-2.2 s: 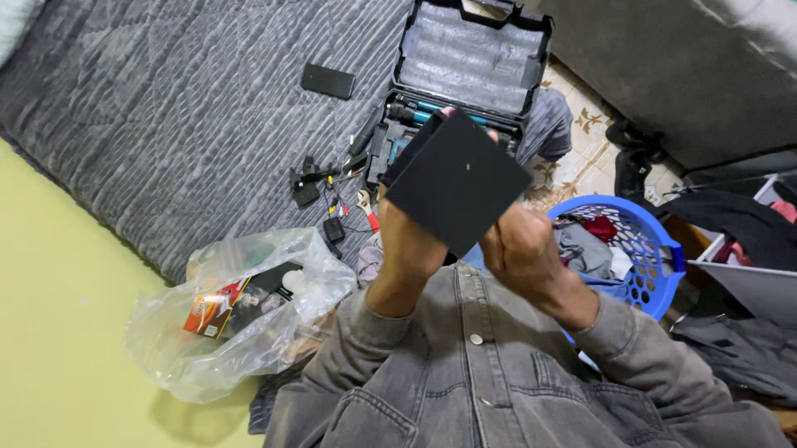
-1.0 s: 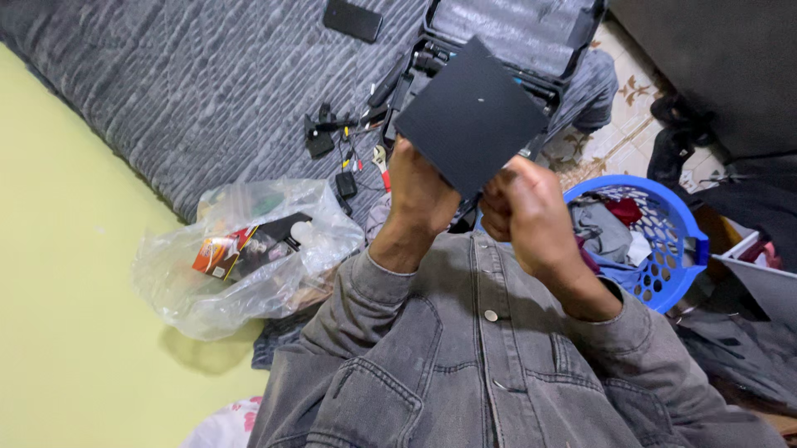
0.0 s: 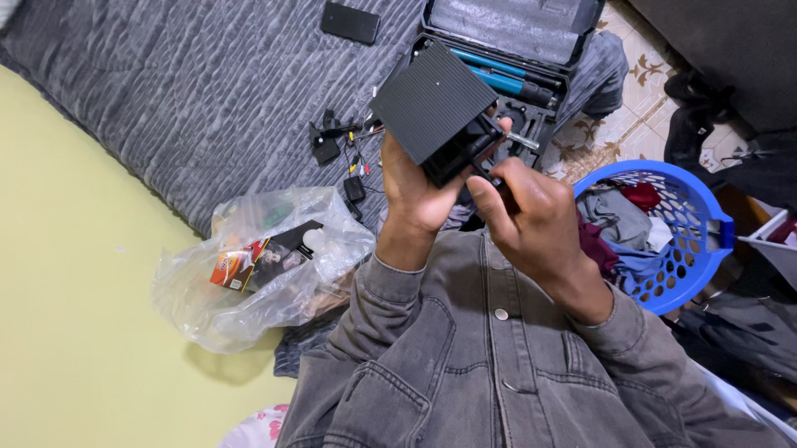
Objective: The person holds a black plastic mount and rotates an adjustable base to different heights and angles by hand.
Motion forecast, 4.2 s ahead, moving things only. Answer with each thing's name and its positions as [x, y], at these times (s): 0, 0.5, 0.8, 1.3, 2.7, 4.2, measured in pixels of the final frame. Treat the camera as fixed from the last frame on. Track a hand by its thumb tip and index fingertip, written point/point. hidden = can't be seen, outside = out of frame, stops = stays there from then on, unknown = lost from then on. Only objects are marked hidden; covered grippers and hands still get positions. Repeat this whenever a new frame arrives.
black scissor-lift platform mount: [441, 115] [443, 118] [447, 117] [547, 223] [478, 242] [488, 245]
left hand: [392, 105]/[451, 86] [406, 107]/[466, 90] [416, 104]/[465, 86] [517, 214]/[506, 138] [448, 212]/[428, 173] [459, 213]/[448, 171]
right hand: [474, 181]/[494, 188] [515, 162]/[479, 211] [493, 194]/[506, 177] [524, 188]/[502, 189] [484, 269]/[473, 264] [503, 260]/[491, 260]

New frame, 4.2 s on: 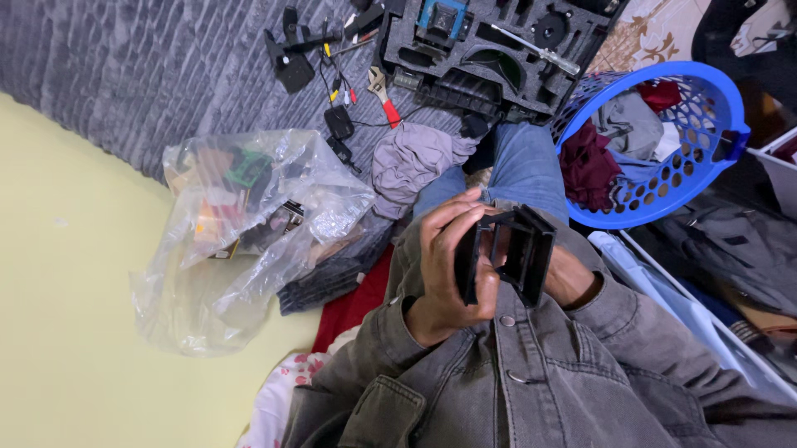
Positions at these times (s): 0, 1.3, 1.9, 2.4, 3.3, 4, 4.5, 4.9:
black scissor-lift platform mount: [506, 255] [730, 428] [588, 334] [572, 170] [558, 222] [617, 237] outside outside
left hand: [487, 261]/[475, 209] outside [634, 361]/[717, 308] [463, 130]/[527, 111] [387, 168]/[552, 139] [526, 242]/[584, 122] [611, 436]/outside outside
right hand: [511, 241]/[497, 239] [633, 342]/[660, 298] [615, 328]/[597, 302] [592, 307]/[631, 284] [573, 334]/[596, 306] [568, 328]/outside [630, 419]/outside outside

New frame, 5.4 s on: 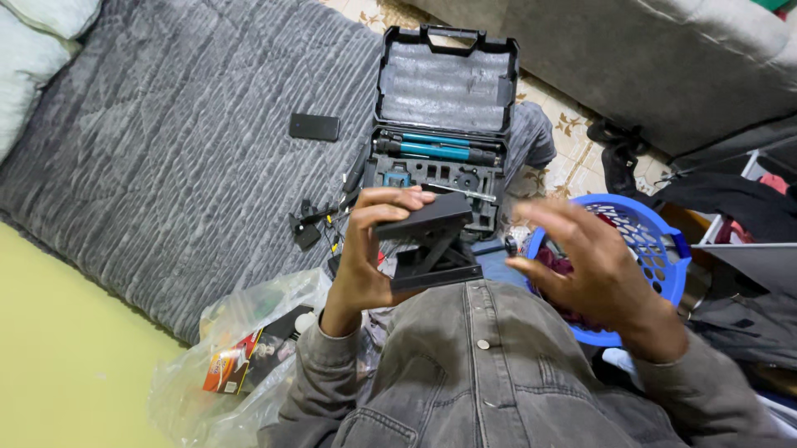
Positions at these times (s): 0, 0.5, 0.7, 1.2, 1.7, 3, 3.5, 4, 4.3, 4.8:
black scissor-lift platform mount: [430, 243] [445, 278] [449, 289] [438, 267] [460, 241] [450, 245] [416, 221] stops
left hand: [450, 281]/[410, 209] [451, 323]/[440, 249] [444, 333]/[441, 277] [443, 281]/[434, 253] [462, 260]/[460, 205] [470, 290]/[413, 200] [393, 228]/[402, 190] [397, 223]/[412, 190] [407, 233]/[408, 179] [419, 234]/[400, 181]
right hand: [505, 274]/[519, 213] [514, 304]/[537, 301] [518, 310]/[542, 325] [502, 294]/[496, 245] [493, 250]/[468, 222] [496, 253]/[472, 248] [478, 261]/[473, 237] [464, 259]/[469, 245] [474, 247]/[468, 268] [459, 236]/[443, 261]

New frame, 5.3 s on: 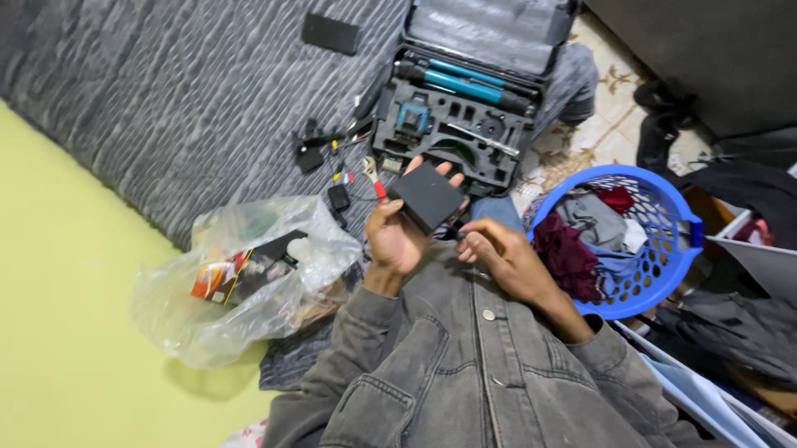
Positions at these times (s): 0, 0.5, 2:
black scissor-lift platform mount: [427, 198] [441, 201] [425, 178]
left hand: [394, 200]/[418, 156] [383, 193]/[437, 139] [360, 155]/[421, 142]
right hand: [469, 239]/[460, 234] [471, 233]/[464, 237] [468, 212]/[477, 187]

